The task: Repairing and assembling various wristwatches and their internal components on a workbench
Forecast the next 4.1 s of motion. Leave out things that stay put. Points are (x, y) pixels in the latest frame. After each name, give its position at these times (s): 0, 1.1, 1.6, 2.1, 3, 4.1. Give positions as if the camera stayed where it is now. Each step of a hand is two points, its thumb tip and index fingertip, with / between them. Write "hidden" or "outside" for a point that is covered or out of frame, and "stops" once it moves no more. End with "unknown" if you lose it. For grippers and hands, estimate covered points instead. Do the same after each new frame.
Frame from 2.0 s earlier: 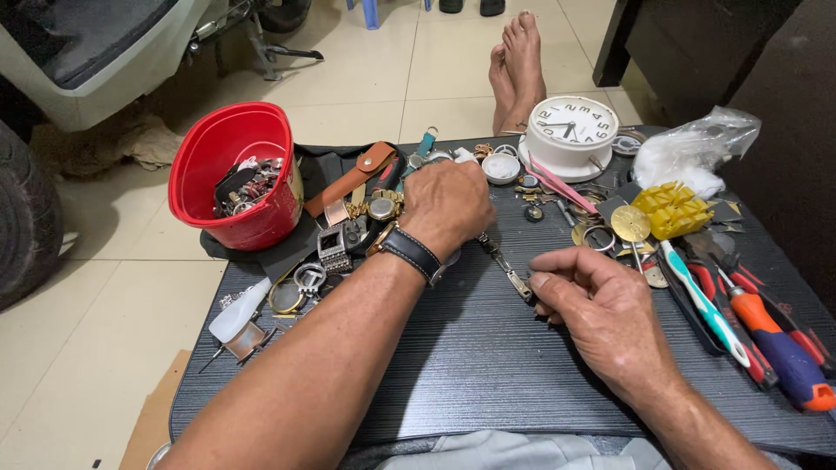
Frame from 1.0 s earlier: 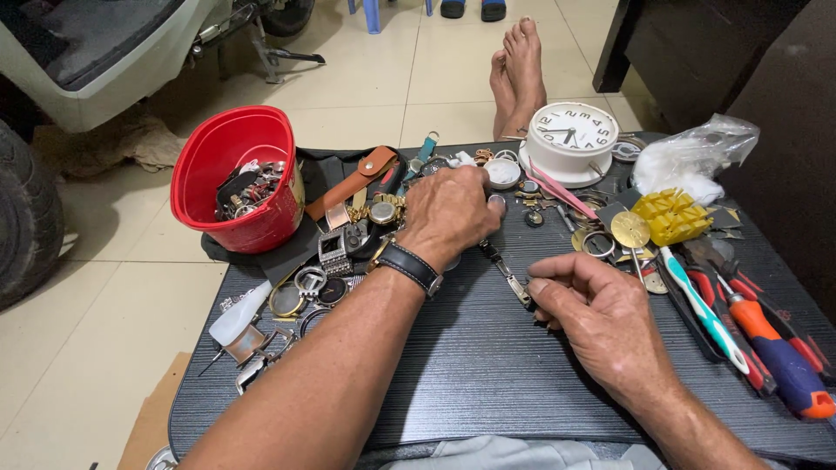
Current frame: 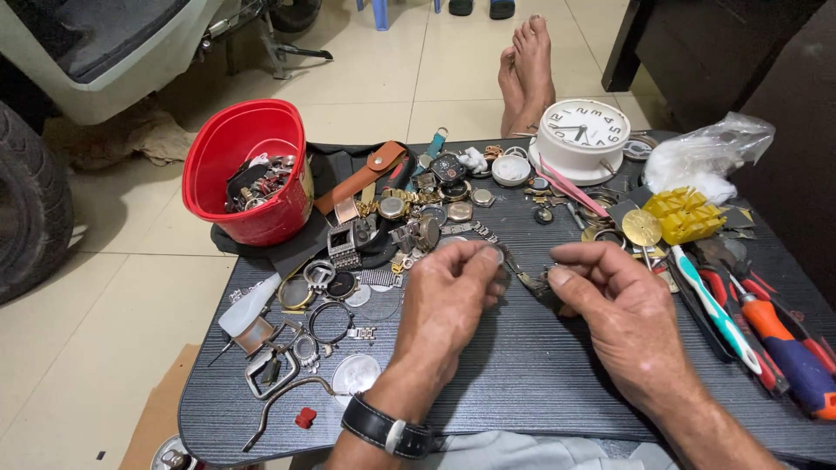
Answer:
metal link bracelet watch: (525, 278) (537, 295) (539, 297) (538, 301) (530, 298) (532, 287)
small round watch movement: (498, 255) (528, 287) (530, 288) (524, 288) (514, 288) hidden
left hand: (498, 261)/(503, 256) (519, 279)/(529, 293) (521, 286)/(533, 287) (531, 292)/(522, 288) (524, 303)/(524, 283) (511, 274)/(504, 303)
right hand: (556, 282)/(551, 260) (558, 291)/(548, 264) (559, 293)/(550, 259) (555, 295)/(549, 261) (549, 302)/(547, 269) (577, 263)/(576, 242)

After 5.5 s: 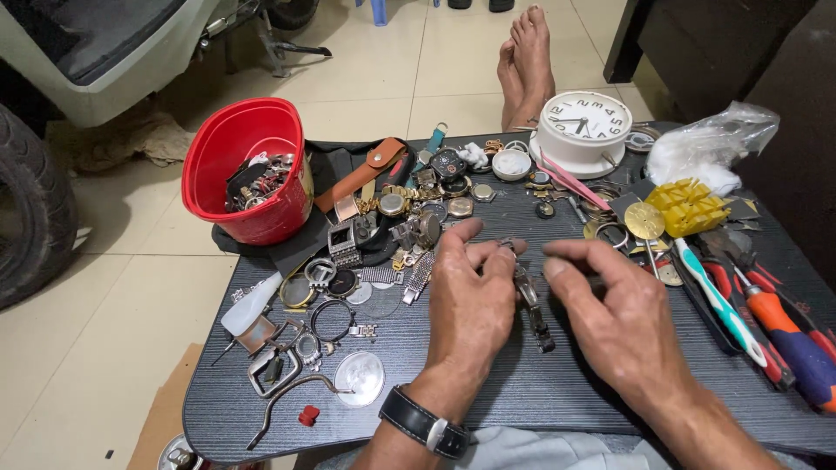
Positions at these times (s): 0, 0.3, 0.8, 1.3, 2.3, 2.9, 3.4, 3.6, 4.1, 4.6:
metal link bracelet watch: (528, 294) (528, 291) (533, 294) (534, 296) (530, 293) (522, 290) (520, 287) (524, 291) (517, 268) (519, 276)
left hand: (504, 254)/(480, 225) (506, 262)/(484, 226) (515, 259)/(514, 245) (514, 258)/(518, 240) (510, 255)/(520, 262) (486, 242)/(497, 248) (481, 238)/(492, 248) (491, 243)/(498, 256) (501, 254)/(506, 263) (491, 260)/(508, 255)
right hand: (555, 274)/(548, 256) (540, 262)/(535, 249) (537, 268)/(526, 252) (540, 263)/(533, 251) (539, 271)/(531, 254) (562, 259)/(558, 246) (564, 254)/(562, 244) (566, 263)/(563, 245) (522, 298)/(520, 259) (516, 309)/(514, 258)

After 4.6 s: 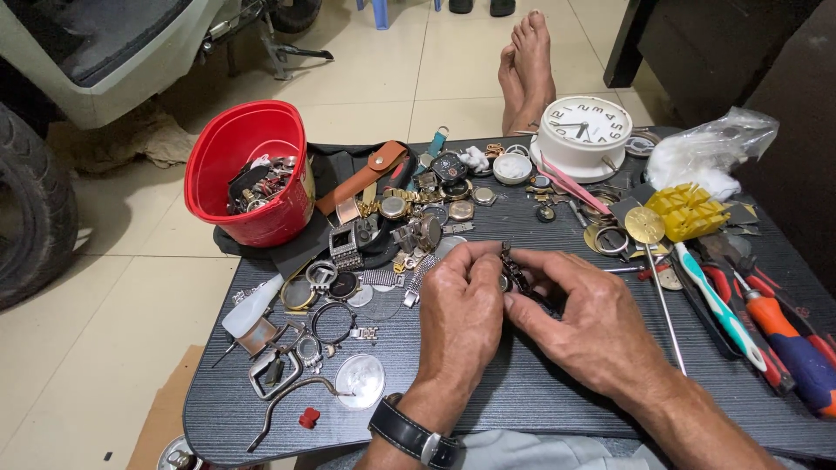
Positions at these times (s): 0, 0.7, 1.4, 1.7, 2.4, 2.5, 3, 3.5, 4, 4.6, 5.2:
metal link bracelet watch: (517, 278) (521, 275) (524, 262) (526, 261) (524, 276) (524, 277) (525, 276) (515, 270) stops
small round watch movement: hidden (502, 276) (506, 260) (506, 259) (513, 271) (514, 272) (510, 266) (502, 263) (504, 255) stops
left hand: (490, 262)/(506, 257) (490, 290)/(499, 237) (505, 272)/(506, 246) (502, 272)/(506, 244) (504, 278)/(520, 256) (504, 276)/(520, 257) (513, 280)/(509, 255) (508, 276)/(465, 221) (513, 260)/(493, 242) (499, 261)/(498, 233) (499, 263)/(496, 233)
right hand: (515, 311)/(513, 260) (542, 257)/(535, 255) (547, 263)/(536, 261) (546, 262)/(529, 282) (543, 272)/(538, 299) (542, 271)/(540, 300) (538, 269)/(536, 299) (528, 276)/(519, 299) (530, 265)/(516, 276) (535, 270)/(531, 237) (533, 271)/(538, 238)

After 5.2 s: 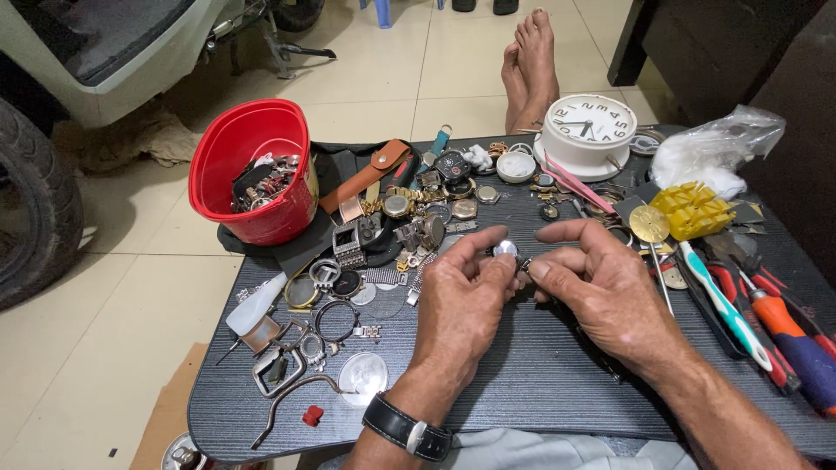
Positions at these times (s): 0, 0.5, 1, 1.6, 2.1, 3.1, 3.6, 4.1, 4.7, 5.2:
metal link bracelet watch: (522, 264) (524, 262) (523, 267) (525, 266) (531, 285) (549, 310) (548, 309) (546, 306) (541, 306) (548, 310)
left hand: (504, 262)/(500, 232) (506, 261)/(502, 235) (508, 263)/(510, 236) (521, 271)/(518, 242) (513, 274)/(517, 247) (504, 273)/(504, 247) stops
right hand: (538, 270)/(543, 237) (538, 271)/(545, 235) (538, 277)/(545, 240) (540, 277)/(545, 240) (545, 277)/(536, 240) (533, 258)/(534, 252) (533, 257)/(537, 255) (539, 253)/(538, 234) (531, 271)/(529, 250) (538, 259)/(543, 241)

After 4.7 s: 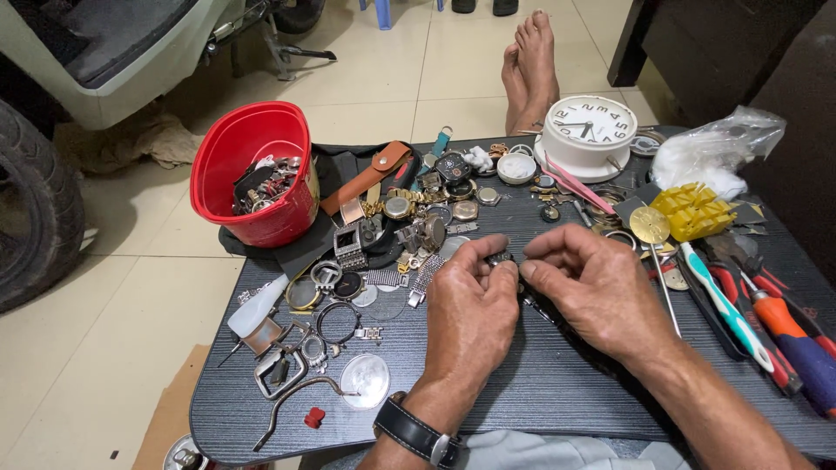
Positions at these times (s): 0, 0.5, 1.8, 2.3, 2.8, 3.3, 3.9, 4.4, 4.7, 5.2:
small round watch movement: (502, 258) (503, 259) (509, 241) (503, 241) (506, 244) (505, 246) (507, 246) (513, 250) stops
left hand: (502, 272)/(502, 245) (505, 271)/(505, 243) (509, 256)/(490, 224) (493, 250)/(489, 220) (495, 246)/(501, 227) (500, 257)/(504, 234) (500, 254)/(513, 231) (499, 259)/(520, 240) (499, 257)/(519, 234) (510, 266)/(517, 238)
right hand: (532, 273)/(530, 252) (539, 261)/(544, 243) (530, 270)/(521, 269) (530, 266)/(520, 268) (531, 265)/(523, 267) (527, 273)/(520, 266) (529, 269)/(526, 269) stops

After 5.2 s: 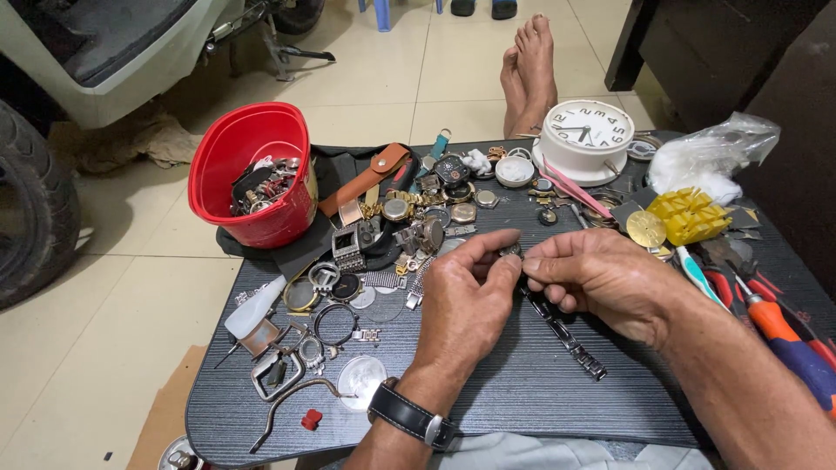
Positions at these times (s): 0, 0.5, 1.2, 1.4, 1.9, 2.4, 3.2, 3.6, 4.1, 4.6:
metal link bracelet watch: (546, 312) (547, 312) (548, 310) (545, 313) (539, 310) (538, 332) (530, 329) (526, 333) (521, 332) (529, 351)
small round watch movement: (511, 251) (507, 251) (509, 250) (509, 252) (494, 243) (518, 255) (521, 246) (522, 245) (524, 241) (530, 237)
left hand: (510, 265)/(516, 237) (507, 262)/(513, 238) (508, 262)/(512, 236) (511, 265)/(516, 241) (496, 257)/(499, 230) (513, 274)/(529, 249) (504, 277)/(495, 234) (497, 267)/(491, 234) (492, 253)/(496, 234) (511, 276)/(491, 273)
right hand: (530, 267)/(528, 269) (545, 244)/(547, 236) (531, 251)/(535, 239) (527, 262)/(532, 247) (558, 244)/(569, 233) (535, 252)/(523, 247) (541, 253)/(534, 252) (540, 253)/(535, 253) (540, 250)/(535, 248) (547, 244)/(541, 243)

